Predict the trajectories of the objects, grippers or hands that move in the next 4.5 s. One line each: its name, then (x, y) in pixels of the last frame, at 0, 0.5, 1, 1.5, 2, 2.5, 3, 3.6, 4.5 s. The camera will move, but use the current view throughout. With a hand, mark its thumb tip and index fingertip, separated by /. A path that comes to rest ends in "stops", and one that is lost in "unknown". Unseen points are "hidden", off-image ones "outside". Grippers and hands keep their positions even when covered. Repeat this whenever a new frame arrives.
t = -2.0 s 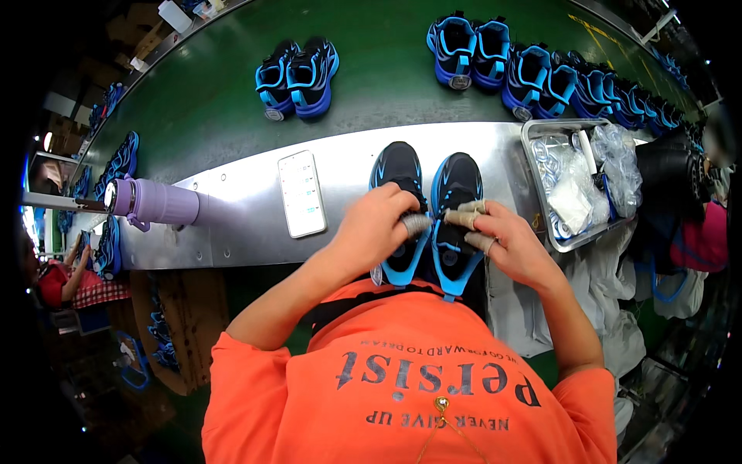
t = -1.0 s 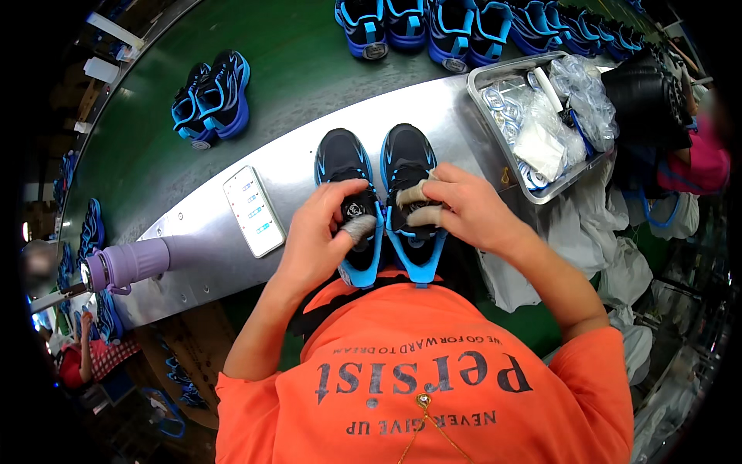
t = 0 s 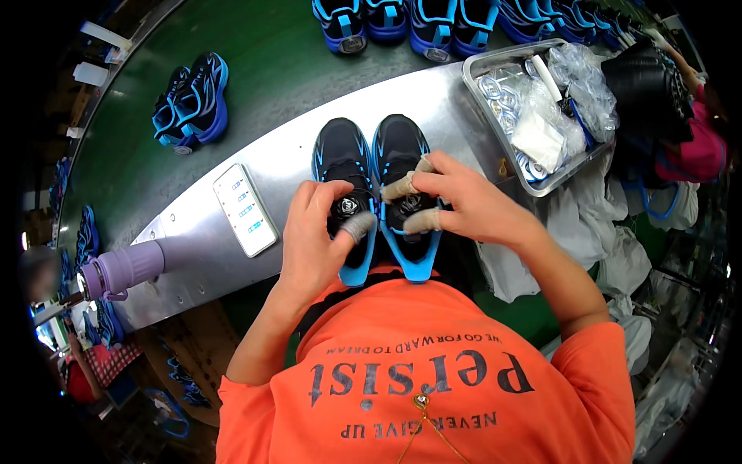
pair of black and blue sneakers: (374, 197) (375, 194) (378, 193) (380, 195) (380, 193) (381, 190) (264, 119) (210, 86) (210, 86)
pair of black and blue sneakers: (361, 19) (361, 19) (361, 19) (361, 19) (361, 19) (361, 19) (361, 19) (318, 33) (339, 204)
left hand: (350, 216)/(349, 180) (349, 220)/(352, 182) (349, 218)/(351, 181) (355, 209)/(356, 172) (355, 218)/(357, 179) (392, 277)/(395, 240) (257, 115)/(249, 134) (351, 48)/(333, 31) (324, 218)/(319, 178)
right hand: (411, 229)/(398, 197) (408, 219)/(404, 196) (417, 225)/(411, 195) (414, 200)/(408, 166) (397, 185)/(389, 171) (418, 216)/(412, 190) (445, 167)/(435, 146) (445, 178)/(437, 164) (394, 188)/(375, 167)

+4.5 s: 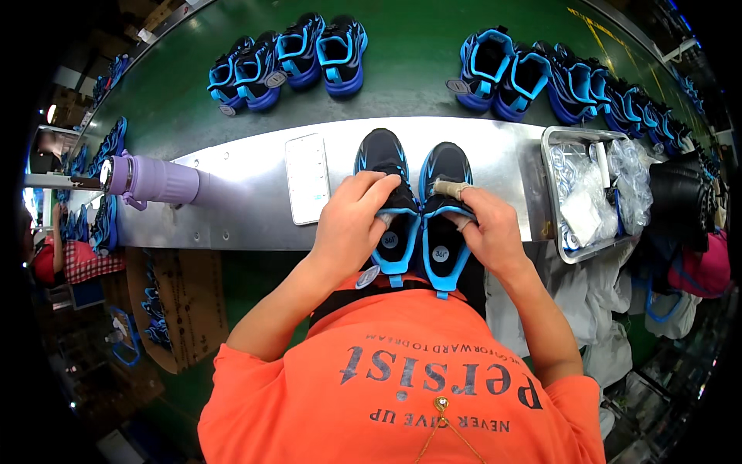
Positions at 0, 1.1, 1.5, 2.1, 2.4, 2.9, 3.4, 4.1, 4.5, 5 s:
pair of black and blue sneakers: (414, 209) (430, 215) (434, 217) (439, 222) (436, 218) (439, 215) (443, 213) (447, 209) stops
left hand: (382, 217)/(396, 179) (387, 237)/(416, 220) (390, 238)/(418, 219) (398, 218)/(408, 203) (403, 232)/(413, 219) (411, 226)/(423, 205) (397, 221)/(412, 188) (403, 226)/(419, 199) (408, 224)/(423, 195) (434, 256)/(448, 243)
right hand: (453, 214)/(446, 189) (474, 245)/(456, 219) (462, 251)/(452, 223) (473, 226)/(463, 200) (468, 239)/(461, 219) (467, 239)/(467, 214) (465, 246)/(461, 214) (460, 239)/(460, 213) (469, 236)/(467, 204) (468, 237)/(469, 214)

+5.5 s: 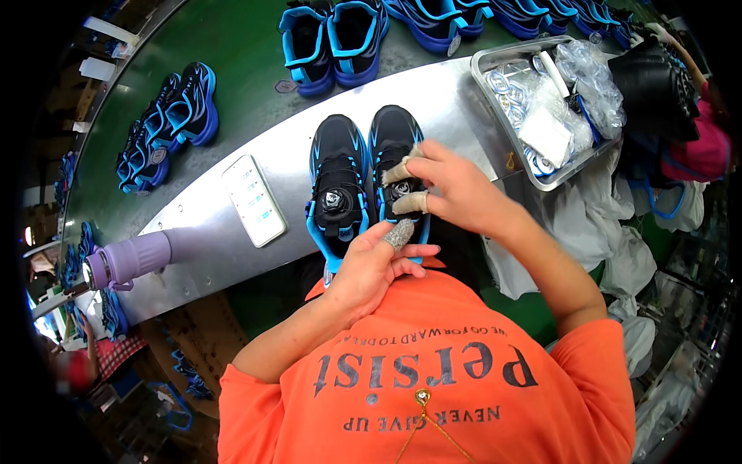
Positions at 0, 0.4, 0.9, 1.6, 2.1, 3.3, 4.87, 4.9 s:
pair of black and blue sneakers: (369, 188) (371, 187) (381, 187) (391, 187) (383, 185) (381, 179) (181, 108) (181, 108)
pair of black and blue sneakers: (333, 45) (333, 45) (333, 45) (333, 45) (333, 45) (333, 45) (361, 56) (361, 58)
left hand: (404, 228)/(416, 225) (407, 235)/(420, 234) (402, 199)/(390, 185) (398, 198)/(419, 174) (353, 198)/(355, 179) (422, 259)/(418, 228) (302, 233)/(299, 220) (302, 232)/(300, 220)
right hand: (404, 205)/(393, 180) (411, 186)/(398, 154) (404, 217)/(395, 161) (414, 186)/(406, 146) (391, 147)/(385, 124) (347, 99)/(344, 74) (375, 80)/(382, 56) (375, 83)/(383, 59)

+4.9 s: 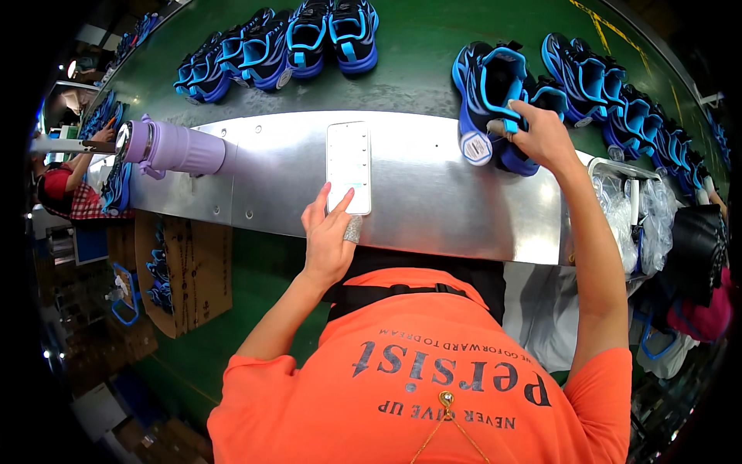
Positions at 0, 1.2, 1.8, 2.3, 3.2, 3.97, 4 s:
pair of black and blue sneakers: (508, 107) (472, 222) (479, 219) (476, 219) (480, 223) stops
left hand: (350, 225)/(353, 212) (449, 242)/(478, 214) (455, 245)/(480, 235) (461, 237)/(486, 216) (384, 246)/(381, 241) (398, 238)/(399, 219) (408, 240)/(409, 217)
right hand: (493, 127)/(508, 107) (499, 256)/(502, 222) (519, 261)/(507, 233) (509, 261)/(501, 229) (505, 266)/(508, 239) stops

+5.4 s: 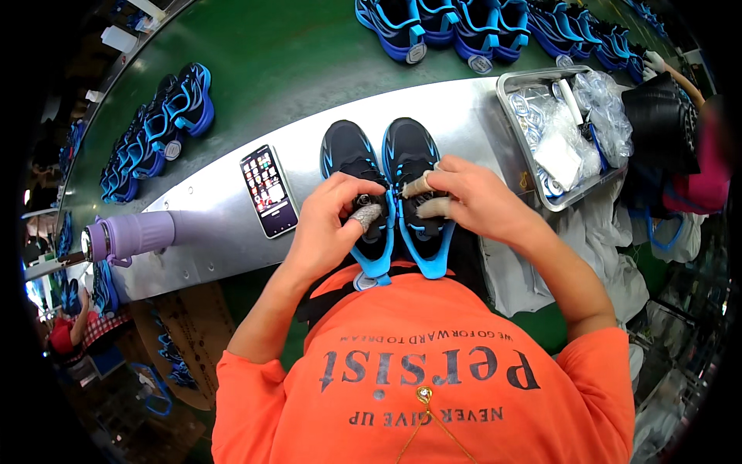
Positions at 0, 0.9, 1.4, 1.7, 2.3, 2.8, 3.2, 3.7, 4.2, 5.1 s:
pair of black and blue sneakers: (388, 197) (415, 190) (415, 188) (411, 190) (403, 193) (404, 190) (404, 188) (404, 188) (406, 185) (412, 178)
left hand: (371, 219)/(374, 188) (388, 221)/(398, 203) (430, 234)/(438, 233) (373, 206)/(370, 180) (358, 209)/(355, 174) (370, 217)/(373, 181) (364, 217)/(385, 182) (371, 217)/(380, 195) (367, 197)/(378, 185) (386, 198)/(372, 184)
right hand: (423, 218)/(416, 193) (423, 215)/(417, 194) (432, 219)/(426, 202) (421, 205)/(411, 166) (353, 159)/(346, 123) (353, 160)/(345, 122) (354, 162)/(343, 124) (359, 158)/(343, 126) (367, 154)/(353, 120) (393, 219)/(381, 165)

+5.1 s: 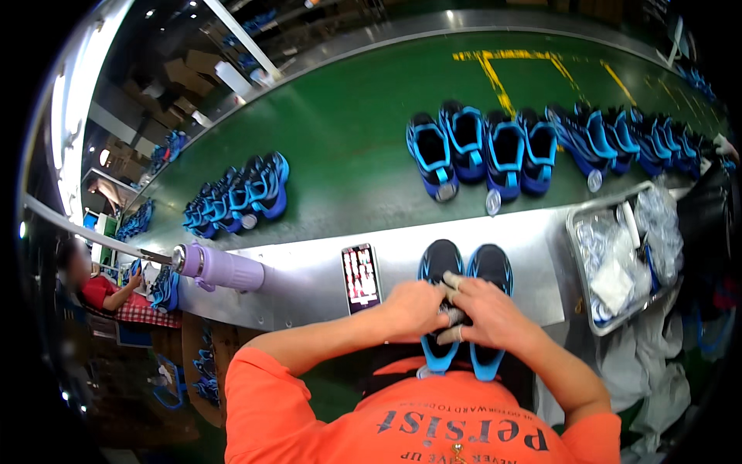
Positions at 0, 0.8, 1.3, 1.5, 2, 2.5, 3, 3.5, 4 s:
pair of black and blue sneakers: (466, 307) (467, 310) (466, 311) (466, 310) (475, 316) (470, 311) (332, 188) (344, 160) (344, 160)
pair of black and blue sneakers: (519, 154) (519, 154) (519, 154) (519, 154) (519, 154) (519, 154) (492, 153) (554, 133) (556, 134)
left hand: (445, 315)/(436, 301) (438, 318)/(443, 297) (439, 324)/(446, 305) (434, 320)/(448, 304) (424, 339)/(431, 321) (479, 381)/(479, 345) (354, 229)/(337, 213) (395, 185)/(397, 163) (421, 195)/(425, 183)
right hand: (447, 335)/(445, 289) (453, 329)/(445, 297) (460, 334)/(454, 310) (458, 334)/(453, 309) (463, 310)/(460, 296) (488, 327)/(487, 306) (472, 203)/(482, 162) (558, 174)/(564, 150) (430, 177)/(432, 159)

